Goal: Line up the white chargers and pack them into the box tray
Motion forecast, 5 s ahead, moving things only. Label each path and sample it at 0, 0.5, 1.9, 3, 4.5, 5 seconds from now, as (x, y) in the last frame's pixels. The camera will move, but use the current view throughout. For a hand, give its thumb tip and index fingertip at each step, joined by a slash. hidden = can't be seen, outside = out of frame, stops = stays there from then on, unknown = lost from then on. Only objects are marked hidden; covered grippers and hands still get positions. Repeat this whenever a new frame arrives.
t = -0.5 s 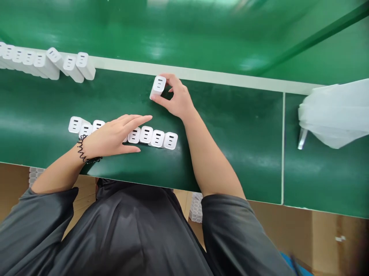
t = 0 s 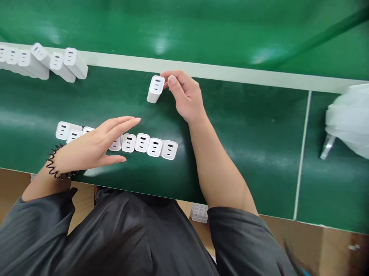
white charger shell: (115, 143) (115, 143) (110, 115) (123, 107) (125, 110) (125, 110)
white charger shell: (156, 87) (156, 88) (157, 86) (135, 106) (135, 112) (135, 111)
left hand: (125, 155)/(140, 119) (119, 150)/(136, 121) (114, 123)/(118, 89) (120, 117)/(125, 96) (45, 103)/(58, 83) (83, 151)/(78, 120)
right hand: (170, 77)/(157, 74) (170, 78)/(157, 79) (149, 101)/(152, 74) (137, 120)/(135, 101) (137, 123)/(131, 100) (137, 122)/(131, 101)

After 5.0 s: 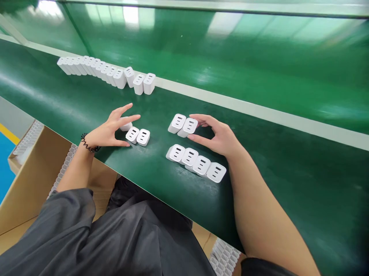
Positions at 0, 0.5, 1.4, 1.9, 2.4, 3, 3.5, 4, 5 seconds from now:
white charger shell: (133, 135) (164, 115) (167, 120) (168, 120) (168, 119) (165, 91) (163, 89) stops
white charger shell: (177, 123) (177, 123) (177, 123) (177, 123) (178, 122) (176, 90) stops
white charger shell: (189, 126) (189, 126) (190, 126) (190, 126) (189, 126) (189, 115) (179, 104) (178, 100) (178, 100)
left hand: (131, 145)/(140, 119) (160, 125)/(165, 112) (165, 131)/(176, 111) (169, 129)/(176, 113) (175, 130)/(183, 114) (183, 102)/(183, 80) (189, 109)/(194, 102) (180, 165)/(200, 138) (172, 158)/(181, 147)
right hand: (187, 136)/(188, 117) (187, 135)/(188, 116) (188, 136)/(189, 118) (188, 135)/(187, 119) (188, 135)/(187, 119) (191, 127)/(193, 109) (197, 123)/(193, 109) (199, 123)/(192, 115) (197, 124)/(191, 119)

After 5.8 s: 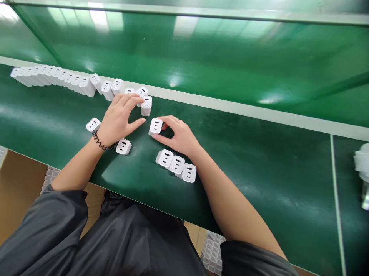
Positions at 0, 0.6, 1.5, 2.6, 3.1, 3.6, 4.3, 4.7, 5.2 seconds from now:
white charger shell: (129, 92) (129, 92) (130, 98) (147, 128) (148, 128) (148, 130) (149, 126) (150, 125) (137, 126)
white charger shell: (156, 126) (160, 123) (160, 123) (158, 129) (158, 130) (159, 132) (160, 132) (160, 132) (157, 135)
white charger shell: (146, 105) (148, 123) (153, 103) stops
left hand: (142, 120)/(145, 102) (146, 129)/(151, 120) (130, 108)/(134, 86) (145, 137)/(149, 124) (146, 138)/(147, 125) (146, 140)/(148, 125) (150, 130)/(150, 121) (150, 133)/(148, 121) (138, 137)/(142, 125)
right hand: (153, 134)/(154, 122) (158, 132)/(159, 118) (158, 131)/(159, 119) (154, 139)/(157, 125) (154, 140)/(157, 126) (156, 141)/(157, 128) (157, 140)/(157, 127) (157, 140)/(157, 127) (155, 143)/(154, 129)

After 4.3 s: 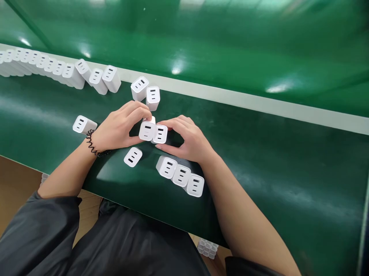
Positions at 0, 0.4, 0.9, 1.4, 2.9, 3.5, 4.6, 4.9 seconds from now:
white charger shell: (147, 130) (147, 129) (132, 129) (129, 136) stops
white charger shell: (140, 87) (140, 87) (140, 87) (140, 87) (120, 131) stops
white charger shell: (160, 134) (161, 134) (157, 137) (154, 142) stops
left hand: (149, 133)/(149, 122) (148, 136)/(146, 121) (134, 141)/(139, 125) (127, 106)/(124, 93) (121, 138)/(125, 127) (121, 142)/(120, 130) (120, 139)/(122, 128) (117, 137)/(124, 127)
right hand: (156, 144)/(157, 128) (157, 143)/(157, 128) (154, 147)/(154, 130) (153, 153)/(150, 134) (155, 150)/(150, 135) stops

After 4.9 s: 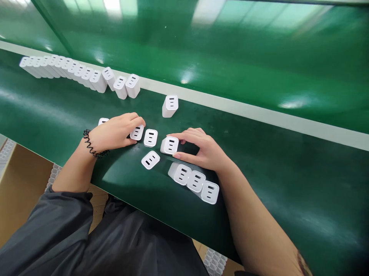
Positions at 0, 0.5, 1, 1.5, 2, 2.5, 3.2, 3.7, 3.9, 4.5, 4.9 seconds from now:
white charger shell: (103, 121) (103, 121) (103, 121) (103, 121) (103, 121) (103, 121) (120, 138) hidden hidden hidden hidden
white charger shell: (150, 138) (150, 138) (152, 137) (141, 145) (142, 153) (135, 147) (134, 142) (139, 150) (140, 154) hidden hidden
white charger shell: (150, 160) (150, 160) (150, 160) (150, 160) (150, 161) (146, 150) (145, 148) (148, 151) (148, 154) (147, 156) (144, 153)
white charger shell: (137, 133) (141, 114) (145, 102) stops
white charger shell: (170, 145) (170, 145) (170, 144) (166, 147) (167, 150) (158, 159) (158, 159) (161, 161) (162, 161) (161, 163) (158, 156)
white charger shell: (182, 175) (182, 175) (182, 175) (182, 175) (182, 175) (182, 175) (179, 170) (174, 167) (174, 166) (173, 168) (173, 172)
white charger shell: (196, 181) (196, 181) (196, 181) (196, 181) (196, 181) (196, 181) (193, 177) (186, 175) (186, 176) (184, 179) (185, 180)
white charger shell: (210, 192) (210, 192) (210, 192) (210, 192) (210, 192) (210, 192) (207, 187) (199, 185) (198, 186) (198, 189) (199, 186)
left hand: (134, 139)/(141, 130) (140, 122)/(146, 102) (150, 135)/(147, 121) (136, 148)/(144, 140) (148, 173)/(166, 144) (143, 161)/(152, 128) (128, 159)/(132, 121) (151, 171)/(165, 142) (155, 171)/(163, 150) (155, 173)/(169, 152) (156, 168)/(160, 142)
right hand: (172, 153)/(166, 139) (171, 153)/(167, 139) (172, 153)/(167, 138) (171, 154)/(170, 143) (172, 147)/(162, 141) (191, 139)/(169, 131) (186, 193)/(192, 162) (178, 185)/(183, 165) (179, 185)/(182, 166) (180, 187)/(184, 166) (177, 195)/(184, 167)

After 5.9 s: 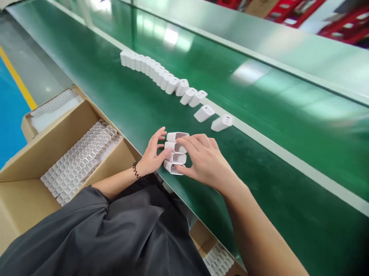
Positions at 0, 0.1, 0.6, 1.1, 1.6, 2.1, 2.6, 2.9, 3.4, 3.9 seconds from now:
white charger shell: (175, 168) (168, 164) (166, 163) hidden hidden hidden hidden hidden hidden hidden
white charger shell: (175, 147) (169, 145) (166, 146) hidden hidden hidden hidden hidden hidden hidden
white charger shell: (177, 137) (169, 136) (163, 138) (82, 155) hidden hidden hidden hidden hidden hidden
white charger shell: (211, 170) (211, 170) (211, 170) (211, 170) (211, 170) (211, 170) (211, 170) (211, 170) (190, 153) (169, 138)
white charger shell: (220, 181) (220, 181) (220, 181) (220, 181) (220, 181) (220, 181) (220, 181) (220, 181) (194, 166) (169, 152)
white charger shell: (231, 189) (231, 189) (231, 189) (231, 189) (231, 189) (231, 189) (231, 189) (231, 189) (234, 184) (169, 167)
left hand: (172, 146)/(168, 130) (169, 149)/(164, 129) (131, 149)/(130, 138) (83, 206)/(82, 200) (81, 209)/(79, 208) (78, 209)/(77, 208) (103, 168)/(106, 158) (142, 160)/(147, 151) (231, 197)/(240, 185) (162, 125)/(179, 130)
right hand: (176, 161)/(173, 144) (172, 157)/(167, 142) (175, 155)/(162, 144) (95, 153)/(82, 156) (94, 185)/(96, 187) (85, 153)/(80, 157) (231, 157)/(222, 145) (216, 191)/(236, 162) (229, 206)/(265, 194) (176, 169)/(180, 147)

